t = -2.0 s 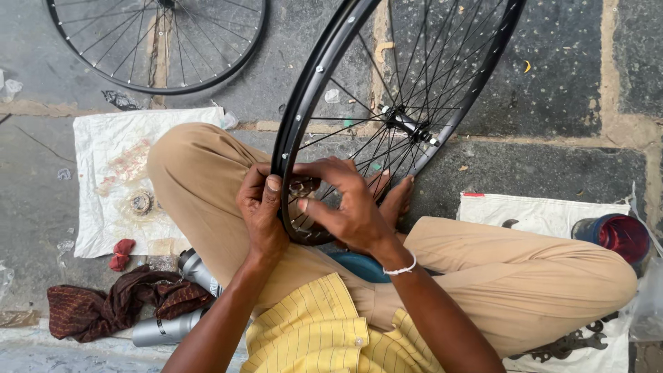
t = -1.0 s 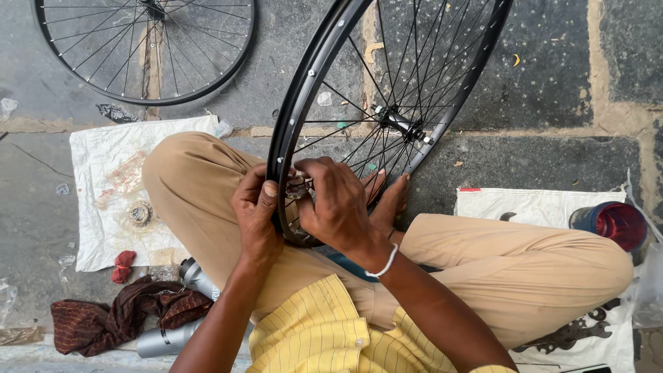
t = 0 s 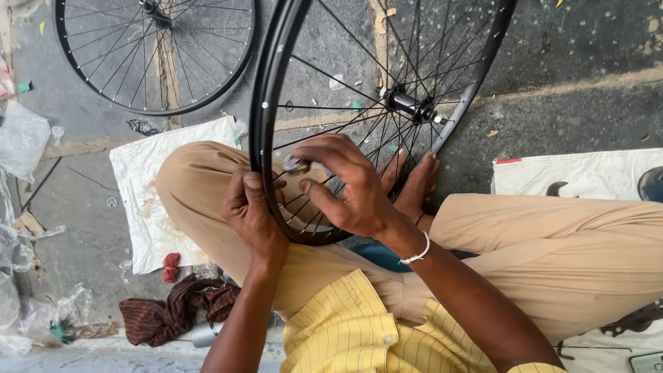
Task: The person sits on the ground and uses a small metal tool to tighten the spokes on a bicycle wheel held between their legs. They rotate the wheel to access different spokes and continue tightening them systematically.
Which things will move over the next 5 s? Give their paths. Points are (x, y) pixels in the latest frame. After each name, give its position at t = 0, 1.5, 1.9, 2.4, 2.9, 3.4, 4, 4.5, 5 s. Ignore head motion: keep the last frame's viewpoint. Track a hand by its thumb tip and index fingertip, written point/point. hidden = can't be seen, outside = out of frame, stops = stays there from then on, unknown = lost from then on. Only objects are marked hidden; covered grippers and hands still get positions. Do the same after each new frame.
black spoked bicycle wheel: (408, 105) (399, 103) (399, 103) (402, 104) (389, 108) (395, 100) stops
small round metal spoke wrench: (295, 164) (278, 173) (278, 173) (281, 178) (313, 145) (288, 165) stops
left hand: (248, 176)/(268, 189) (247, 175)/(257, 175) (246, 176)/(258, 175) (250, 173)/(258, 173) (250, 160)/(273, 182) (256, 168)/(271, 166) (258, 166)/(271, 166) (259, 169)/(273, 166) (259, 163)/(272, 166)
right hand: (300, 183)/(292, 150) (292, 175)/(281, 136) (290, 179)/(276, 147) (288, 198)/(280, 172) (311, 164)/(318, 138) (292, 174)/(288, 149) (289, 184)/(289, 161) (297, 183)/(288, 144) (297, 185)/(294, 174)

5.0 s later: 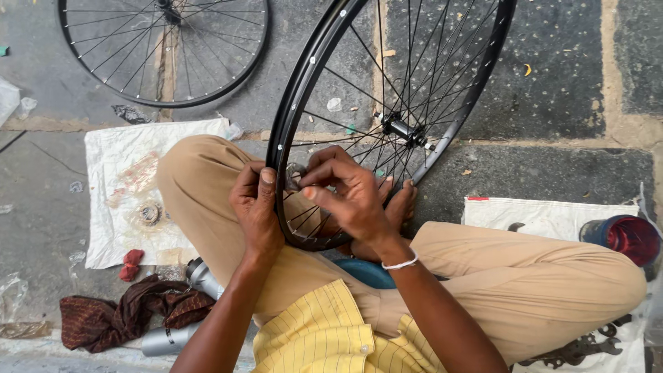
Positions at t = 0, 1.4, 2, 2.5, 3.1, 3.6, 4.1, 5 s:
black spoked bicycle wheel: (403, 130) (409, 133) (411, 133) (405, 135) (407, 136) (411, 137) (406, 137) (387, 147)
small round metal spoke wrench: (294, 176) (292, 183) (293, 192) (290, 188) (286, 184) (294, 187) (293, 189) (303, 192)
left hand: (270, 170)/(280, 175) (262, 180)/(274, 186) (263, 181)/(272, 182) (262, 182)/(270, 185) (261, 184)/(275, 184) (268, 196)/(277, 187) (271, 191)/(283, 177) (273, 160)/(276, 181)
right hand: (303, 196)/(303, 185) (300, 196)/(299, 175) (296, 209)/(293, 169) (300, 193)/(296, 165) (297, 191)/(281, 169) (303, 197)/(303, 177) (295, 197)/(302, 186) (302, 202)/(314, 188)

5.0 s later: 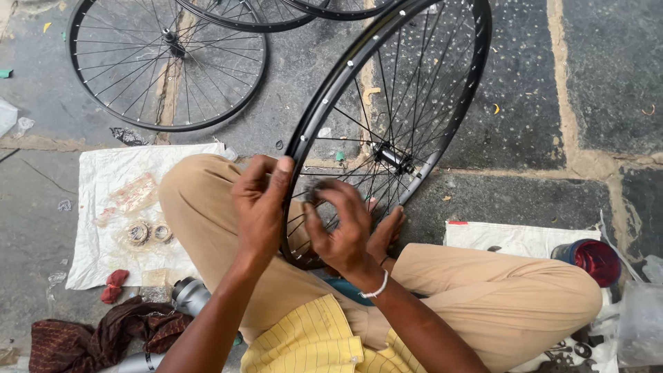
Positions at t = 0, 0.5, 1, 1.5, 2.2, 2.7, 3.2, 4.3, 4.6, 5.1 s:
black spoked bicycle wheel: (393, 157) (408, 150) stops
small round metal spoke wrench: (312, 196) (306, 191) (306, 192) (304, 193) (303, 200) (305, 195) (309, 189) (302, 188) (298, 179) (294, 183)
left hand: (285, 165)/(286, 185) (283, 185)/(288, 195) (280, 190)/(287, 188) (278, 188)/(285, 187) (282, 194)/(289, 192) (281, 188)/(292, 188) (275, 179)/(298, 180) (267, 178)/(273, 182) stops
right hand: (310, 206)/(322, 192) (316, 209)/(313, 191) (317, 204)/(317, 172) (310, 211)/(305, 187) (304, 206)/(303, 177) (309, 204)/(315, 197) (304, 208)/(315, 194) (304, 195)/(296, 172) (302, 182)/(295, 172) (301, 193)/(293, 164)

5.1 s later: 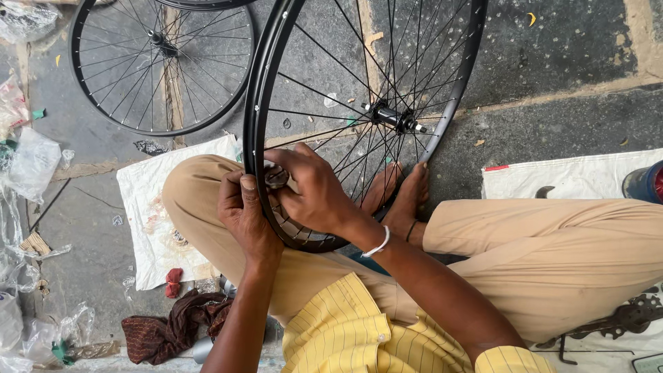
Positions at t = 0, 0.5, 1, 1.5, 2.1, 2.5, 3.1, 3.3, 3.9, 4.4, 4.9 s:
left hand: (245, 180)/(254, 178) (244, 180)/(254, 181) (244, 182)/(253, 182) (244, 176)/(255, 175) (248, 180)/(263, 199) (248, 178)/(262, 187) (246, 179)/(261, 182) (248, 174)/(262, 183) (249, 178)/(263, 186) (247, 177)/(262, 186) (257, 177)/(269, 182)
right hand: (286, 186)/(269, 158) (278, 191)/(273, 168) (288, 186)/(272, 147) (281, 194)/(269, 166) (290, 194)/(287, 161) (290, 189)/(281, 156) (289, 183)/(282, 151) (283, 200)/(277, 177) (286, 195)/(276, 170) (291, 183)/(285, 169) (292, 188)/(282, 158)

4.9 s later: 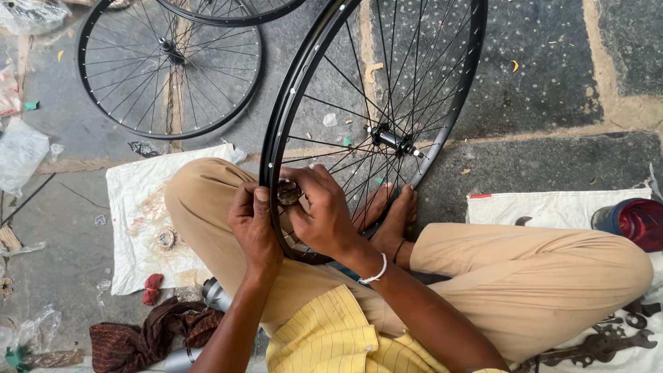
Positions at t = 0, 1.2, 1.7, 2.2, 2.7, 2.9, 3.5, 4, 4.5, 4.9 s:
left hand: (261, 189)/(270, 195) (248, 198)/(258, 197) (254, 199)/(263, 192) (259, 201)/(273, 190) (260, 198)/(267, 191) (257, 201)/(268, 189) (260, 202)/(268, 190) (256, 196)/(264, 195) (258, 198)/(268, 191) (260, 200)/(268, 189)
right hand: (295, 202)/(287, 172) (290, 215)/(285, 181) (287, 204)/(282, 182) (287, 207)/(290, 196) (289, 203)/(294, 197) (291, 205)/(293, 194) (290, 204)/(293, 191) (285, 205)/(284, 182) (285, 204)/(292, 196) (285, 210)/(291, 195)

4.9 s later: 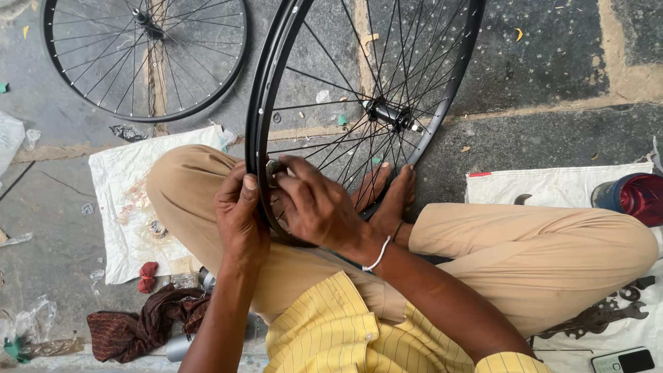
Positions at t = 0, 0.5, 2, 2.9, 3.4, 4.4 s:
black spoked bicycle wheel: (391, 114) (386, 113) (351, 117) (358, 116) (368, 116) (373, 116)
small round metal spoke wrench: (275, 171) (271, 168) (283, 184) (293, 176) (288, 180) (295, 189)
left hand: (252, 179)/(260, 167) (249, 176)/(257, 170) (259, 177)/(269, 187) (258, 177)/(272, 182) (263, 180)/(280, 181) (271, 179)/(281, 176)
right hand: (279, 188)/(285, 172) (276, 193)/(279, 173) (295, 192)/(292, 169) (299, 186)/(298, 157) (292, 200)/(285, 179) (302, 188)/(298, 178)

